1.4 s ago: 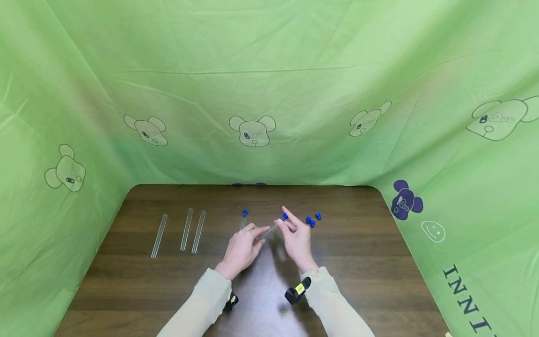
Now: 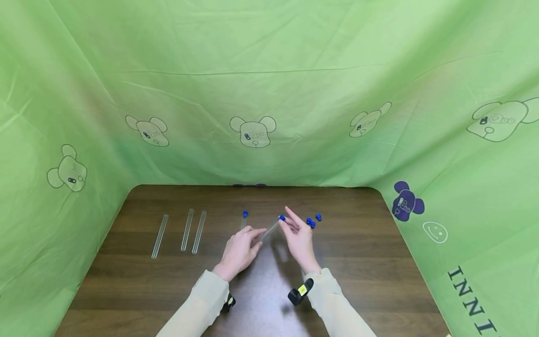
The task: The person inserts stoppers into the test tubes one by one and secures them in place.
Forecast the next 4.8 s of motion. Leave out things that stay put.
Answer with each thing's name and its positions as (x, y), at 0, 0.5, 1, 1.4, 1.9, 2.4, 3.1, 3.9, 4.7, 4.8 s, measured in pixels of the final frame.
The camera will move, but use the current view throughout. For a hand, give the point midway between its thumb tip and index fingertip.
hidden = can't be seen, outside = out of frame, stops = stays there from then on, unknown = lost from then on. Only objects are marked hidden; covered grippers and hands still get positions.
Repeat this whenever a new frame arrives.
clear test tube: (267, 232) (264, 233) (262, 233) (258, 232) (251, 230) (241, 230) (233, 231) stops
blue stopper: (282, 217) (277, 218) (274, 217) (269, 217) (262, 214) (250, 212) (240, 212) (235, 211) stops
left hand: (278, 236) (275, 237) (272, 237) (268, 237) (263, 235) (254, 235) (246, 235) stops
right hand: (297, 214) (303, 214) (309, 215) (315, 215) (321, 215) (329, 217) (334, 218) (332, 219) stops

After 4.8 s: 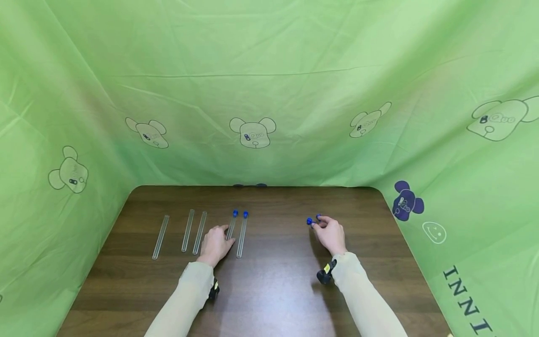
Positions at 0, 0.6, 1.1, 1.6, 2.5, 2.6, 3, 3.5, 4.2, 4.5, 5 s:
clear test tube: (200, 232) (200, 232) (200, 232) (200, 232) (203, 230) (203, 230) (205, 230) (205, 229) (208, 224) (210, 224) (213, 222)
left hand: (246, 233) (243, 227) (223, 222) (219, 227) (218, 232) (218, 233) (219, 233) (219, 233) (222, 228) (224, 227) (228, 225)

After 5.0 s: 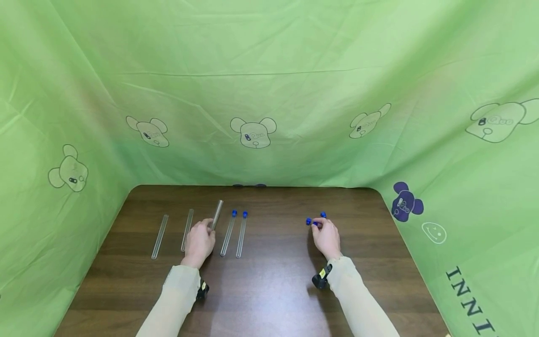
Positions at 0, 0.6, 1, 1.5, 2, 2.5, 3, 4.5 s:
clear test tube: (215, 221) (218, 220) (222, 220) (224, 221) (228, 222) (233, 223) (235, 223) (244, 227)
blue stopper: (318, 225) (312, 223) (311, 222) (308, 222) (305, 223) (304, 221) (302, 219) (296, 218)
left hand: (228, 225) (231, 225) (235, 226) (237, 226) (241, 227) (245, 228) (247, 228) (255, 232)
right hand: (328, 223) (323, 222) (322, 222) (320, 221) (318, 221) (316, 219) (315, 218) (311, 215)

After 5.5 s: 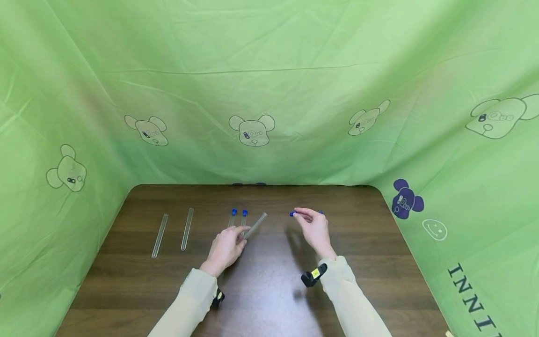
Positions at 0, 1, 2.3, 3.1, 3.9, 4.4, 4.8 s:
clear test tube: (252, 229) (257, 233) (263, 232) (261, 234) (262, 232) stops
blue stopper: (292, 214) (289, 213) (279, 217) (276, 220) (278, 217) stops
left hand: (263, 234) (266, 237) (269, 238) (270, 239) stops
right hand: (308, 211) (304, 211) (296, 214) (293, 216) stops

